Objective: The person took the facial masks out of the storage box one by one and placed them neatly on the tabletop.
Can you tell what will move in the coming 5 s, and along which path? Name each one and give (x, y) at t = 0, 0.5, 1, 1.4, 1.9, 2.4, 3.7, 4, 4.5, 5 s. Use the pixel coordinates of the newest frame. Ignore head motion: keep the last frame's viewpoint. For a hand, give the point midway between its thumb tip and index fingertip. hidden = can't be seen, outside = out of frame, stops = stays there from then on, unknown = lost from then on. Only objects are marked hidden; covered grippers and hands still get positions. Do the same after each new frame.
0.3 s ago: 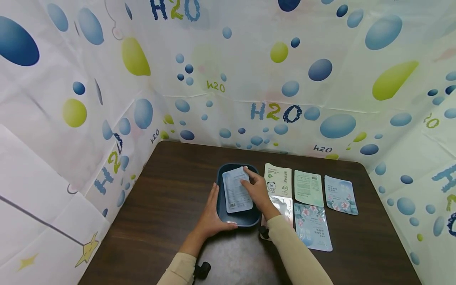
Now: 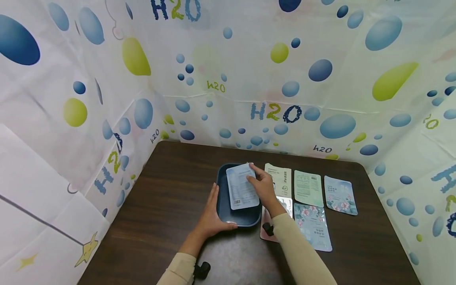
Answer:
light blue facial mask packet: (242, 187) (255, 181) (277, 177) (294, 177) (315, 182) (332, 193) (347, 228) (347, 230) stops
right hand: (243, 169) (257, 164) (281, 161) (299, 161) (320, 166) (337, 177) (352, 214) (353, 219) stops

